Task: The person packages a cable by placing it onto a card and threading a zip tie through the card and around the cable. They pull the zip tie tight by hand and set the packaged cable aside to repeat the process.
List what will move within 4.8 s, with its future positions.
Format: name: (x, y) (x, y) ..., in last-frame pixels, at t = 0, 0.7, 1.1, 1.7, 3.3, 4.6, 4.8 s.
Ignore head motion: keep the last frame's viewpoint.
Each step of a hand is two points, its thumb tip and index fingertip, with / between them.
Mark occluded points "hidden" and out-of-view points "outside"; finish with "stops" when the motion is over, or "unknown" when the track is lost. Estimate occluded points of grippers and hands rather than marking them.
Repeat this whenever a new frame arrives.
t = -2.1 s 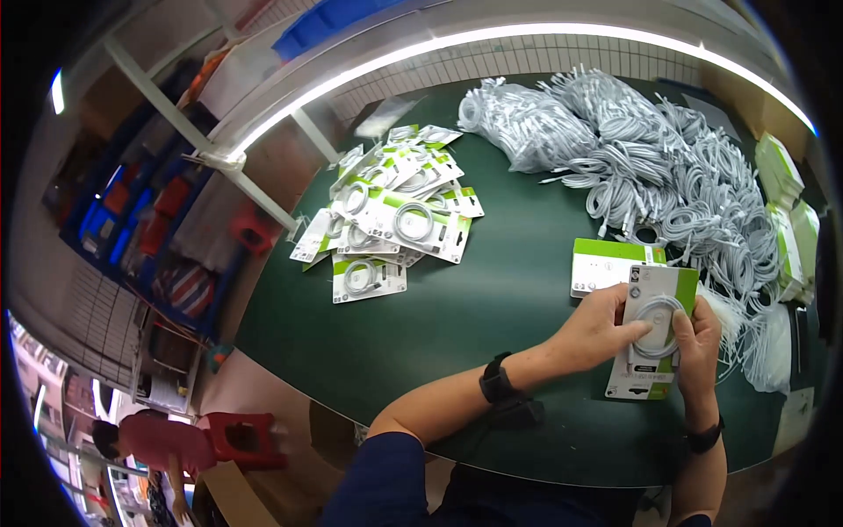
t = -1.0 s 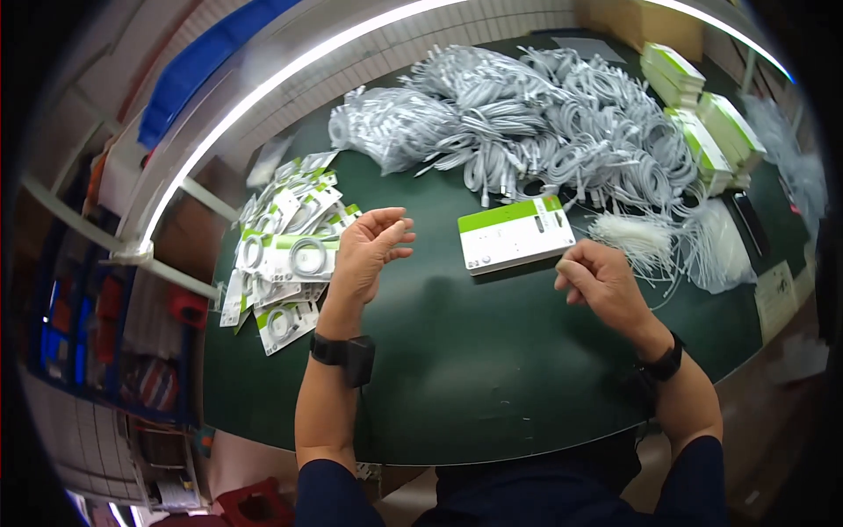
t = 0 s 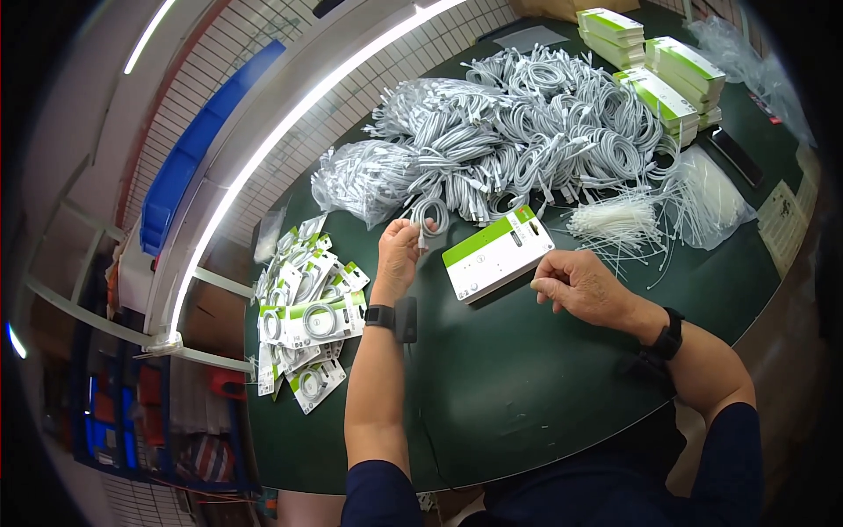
coiled white USB cable: (429, 215) (445, 246) (483, 249) (511, 267) (515, 366) (508, 281) (511, 277)
left hand: (416, 220)/(415, 219) (438, 268)/(439, 255) (499, 268)/(480, 243) (473, 264)/(504, 267) (520, 378)/(520, 361) (538, 320)/(536, 275) (532, 317)/(538, 286)

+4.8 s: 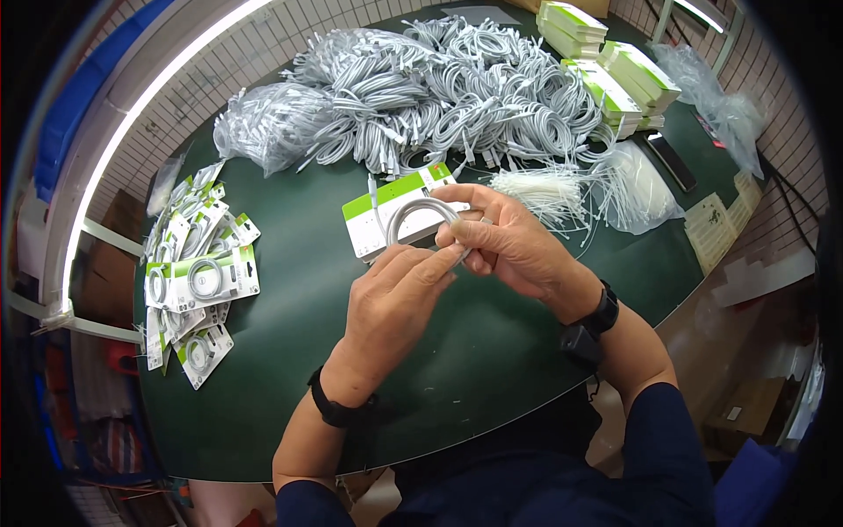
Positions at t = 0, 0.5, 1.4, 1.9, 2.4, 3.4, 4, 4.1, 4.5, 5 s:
coiled white USB cable: (425, 233) (412, 235) (439, 262) (439, 264) (459, 212) (486, 169) (426, 222) (428, 223) (415, 260) (420, 243)
green-white backing card: (402, 212) (402, 212) (402, 212) (402, 212) (411, 210) (410, 204) (424, 270) (427, 274) (403, 302) (418, 258)
left hand: (445, 280)/(457, 244) (435, 276)/(439, 256) (440, 299)/(447, 288) (439, 313)/(447, 305) (408, 256)/(398, 216) (389, 236)/(393, 219) (420, 280)/(416, 267) (422, 294)/(418, 279) (389, 295)/(423, 296) (414, 285)/(430, 263)
right hand: (452, 222)/(434, 198) (458, 260)/(443, 191) (460, 302)/(442, 264) (475, 303)/(473, 279) (483, 249)/(482, 238) (496, 215)/(501, 190) (438, 258)/(436, 239) (440, 256)/(438, 238) (442, 291)/(430, 280) (451, 276)/(438, 265)

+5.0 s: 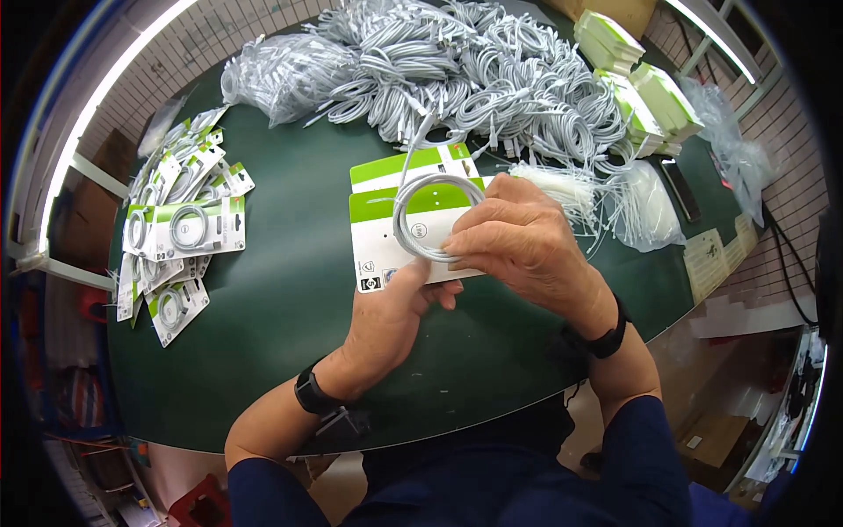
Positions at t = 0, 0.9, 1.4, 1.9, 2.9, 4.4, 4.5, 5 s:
coiled white USB cable: (439, 217) (430, 230) (429, 236) (427, 240) (390, 212) (446, 212) (448, 212) (465, 198)
green-white backing card: (428, 233) (431, 240) (428, 253) (422, 257) (399, 221) (444, 223) (446, 223) (464, 208)
thin white zip tie: hidden hidden hidden hidden (500, 201) (530, 176) (531, 175) hidden
left hand: (422, 262)/(441, 241) (432, 243)/(433, 232) (418, 234)/(419, 223) (419, 236)/(422, 228) (384, 213)/(375, 194) (434, 216)/(434, 194) (435, 216)/(433, 194) (452, 213)/(445, 190)
right hand: (464, 258)/(456, 244) (442, 281)/(439, 258) (444, 291)/(438, 262) (438, 293)/(433, 265) (509, 209)/(512, 197) (545, 167)/(546, 173) (546, 164)/(548, 171) (557, 151)/(556, 158)

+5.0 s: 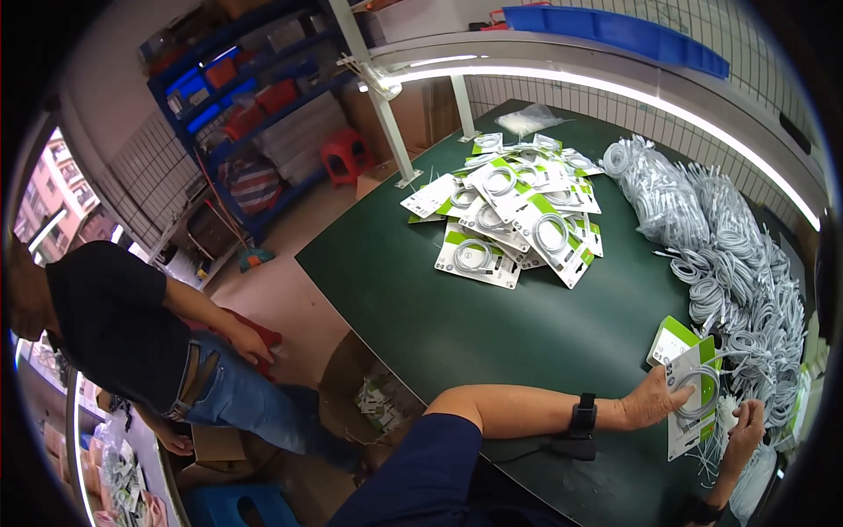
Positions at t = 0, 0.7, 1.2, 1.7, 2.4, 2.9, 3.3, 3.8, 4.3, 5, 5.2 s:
coiled white USB cable: (697, 393) (689, 393) (600, 333) (619, 437) outside outside outside outside outside outside (622, 496)
green-white backing card: (693, 398) (689, 398) (622, 337) (642, 416) (651, 490) (651, 491) (651, 490) (651, 491) (653, 489) (637, 500) (621, 476)
thin white zip tie: hidden hidden hidden hidden (705, 461) (701, 459) (698, 460) (694, 462) (699, 460) (677, 463) (674, 438)
left hand: (685, 395)/(691, 378) (672, 404)/(682, 393) (597, 345)/(596, 322) (625, 416)/(639, 404) (634, 479)/(663, 481) (633, 481)/(663, 481) (633, 480)/(663, 480) (635, 481)/(665, 480) (639, 483)/(670, 478) (633, 475)/(656, 474) (624, 456)/(647, 454)
right hand: (747, 406)/(743, 410) (753, 417)/(755, 412) (740, 394)/(744, 394) (739, 402)/(741, 398) (710, 473)/(724, 464) (709, 477)/(720, 466) (708, 476)/(717, 466) (701, 476)/(710, 465) (693, 465)/(705, 460) (674, 470)/(679, 467) (665, 459)/(671, 450)

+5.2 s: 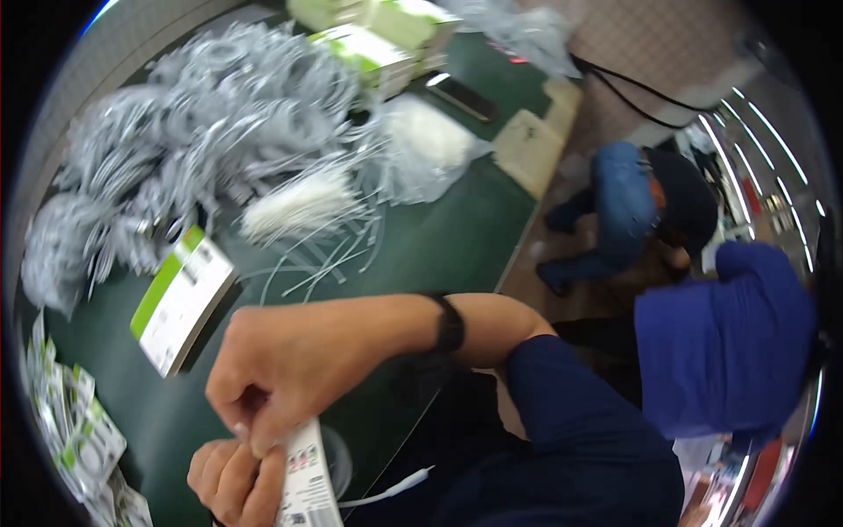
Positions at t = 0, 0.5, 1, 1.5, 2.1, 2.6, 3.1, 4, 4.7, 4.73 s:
coiled white USB cable: (336, 464) (247, 428) (157, 301) (167, 292) (174, 292) (184, 297) (180, 298) (193, 291) (204, 280) (205, 278)
green-white backing card: (303, 477) (221, 398) (178, 291) (169, 285) (173, 285) (180, 293) (179, 298) (186, 294) (201, 287) (202, 285)
thin white zip tie: (242, 430) (233, 406) (226, 383) (219, 362) (222, 358) (231, 346) (230, 345) (237, 334) (242, 322) (243, 321)
left hand: (279, 456)/(272, 447) (215, 433)/(198, 409) (170, 321)/(144, 302) (156, 305)/(143, 292) (166, 304)/(155, 295) (178, 313)/(168, 301) (171, 316)/(155, 292) (141, 340)/(161, 294) (198, 302)/(185, 279) (199, 301)/(185, 278)
right hand: (274, 445)/(262, 428) (211, 401)/(205, 387) (235, 336)/(229, 332) (235, 346)/(210, 353) (229, 345)/(220, 346) (224, 328)/(214, 333) (222, 336)/(213, 332) (233, 329)/(227, 324) (243, 314)/(229, 311) (244, 314)/(230, 310)

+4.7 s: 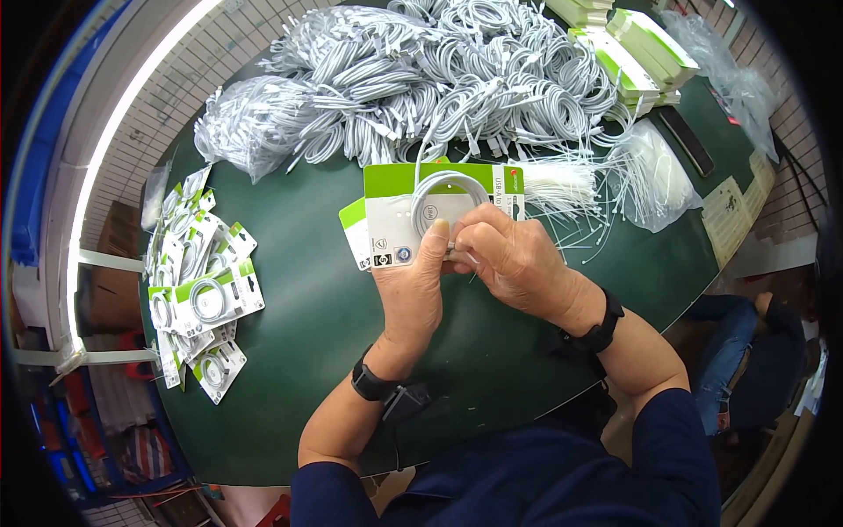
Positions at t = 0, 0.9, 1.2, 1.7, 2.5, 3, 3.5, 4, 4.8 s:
coiled white USB cable: (450, 208) (452, 212) (448, 216) (443, 218) (445, 216) (465, 223) (466, 220) (463, 223) (459, 223)
green-white backing card: (445, 212) (444, 209) (442, 212) (436, 213) (442, 212) (462, 221) (462, 216) stops
thin white zip tie: (470, 258) (473, 297) (466, 304) (459, 314) (472, 279) (475, 219) (474, 217) (471, 255) (473, 259)
left hand: (440, 225)/(426, 199) (435, 221)/(416, 200) (433, 223)/(414, 202) (425, 225)/(405, 200) (433, 227)/(416, 210) (457, 231)/(443, 222) (457, 226)/(445, 216) (450, 228)/(435, 211) unknown
right hand: (470, 252)/(467, 245) (468, 272)/(468, 268) (464, 284)/(463, 279) (454, 298)/(453, 292) (458, 267)/(468, 259) (475, 239)/(484, 231) (490, 238)/(470, 225) (492, 284)/(471, 279) (497, 282)/(481, 278)

